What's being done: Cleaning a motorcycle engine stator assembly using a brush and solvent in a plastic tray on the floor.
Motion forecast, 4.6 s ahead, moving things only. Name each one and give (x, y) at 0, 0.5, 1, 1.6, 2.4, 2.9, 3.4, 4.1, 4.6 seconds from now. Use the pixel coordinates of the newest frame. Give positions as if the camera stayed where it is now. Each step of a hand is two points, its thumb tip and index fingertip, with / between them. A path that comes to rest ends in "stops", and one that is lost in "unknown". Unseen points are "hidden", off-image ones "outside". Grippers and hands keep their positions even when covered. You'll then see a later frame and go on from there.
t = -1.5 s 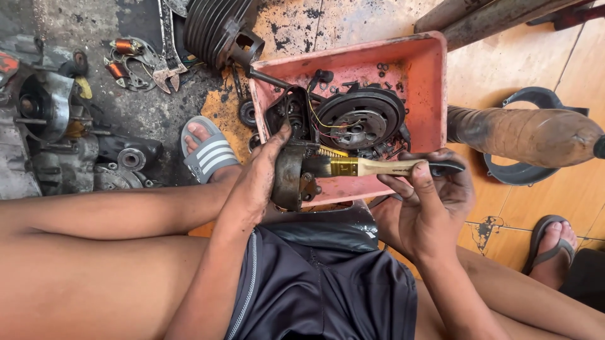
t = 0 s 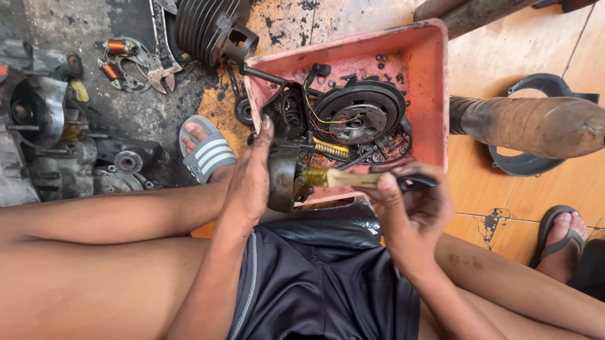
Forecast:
wooden-handled paintbrush: (364, 180) (385, 168) (395, 184) (371, 139) (359, 142) (356, 143) (359, 134) (363, 135) (381, 132)
dark round metal stator housing: (287, 175) (292, 170) (290, 165) (294, 141) (293, 140) (295, 145) (296, 147) (290, 145) (299, 147)
left hand: (262, 128)/(272, 119) (261, 121)/(278, 110) (261, 122)/(267, 115) (270, 110)/(274, 106) (273, 95)/(275, 102) (269, 100)/(274, 105) (274, 98)/(280, 116) (256, 93)/(264, 102) (282, 106)/(285, 111)
right hand: (387, 179)/(400, 176) (425, 180)/(447, 177) (447, 188)/(462, 184) (407, 132)/(417, 132) (386, 135)/(398, 130) (383, 131)/(391, 125) (391, 118)/(400, 115) (408, 120)/(416, 118) (429, 107)/(436, 102)

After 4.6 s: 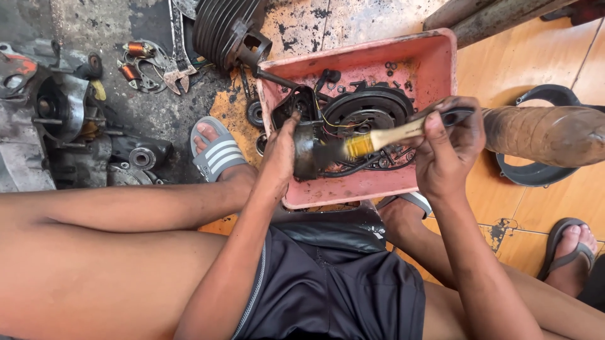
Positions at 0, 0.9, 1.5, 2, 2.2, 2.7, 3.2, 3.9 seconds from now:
wooden-handled paintbrush: (389, 136) (383, 138) (386, 140) (405, 109) (405, 112) (409, 112) (408, 108) (401, 116)
dark round metal stator housing: (308, 149) (318, 148) stops
left hand: (293, 108)/(295, 114) (310, 115)/(313, 116) (313, 121)/(310, 120) (296, 116)/(306, 108) (333, 140)/(312, 124) (346, 175)/(330, 132) (346, 175)/(313, 130) (341, 170)/(310, 128)
right hand: (437, 112)/(444, 108) (419, 115)/(429, 110) (425, 114)/(437, 109) (447, 98)/(465, 98) (443, 103)/(461, 98) (450, 105)/(469, 102) (448, 103)/(470, 99) (425, 112)/(445, 106)

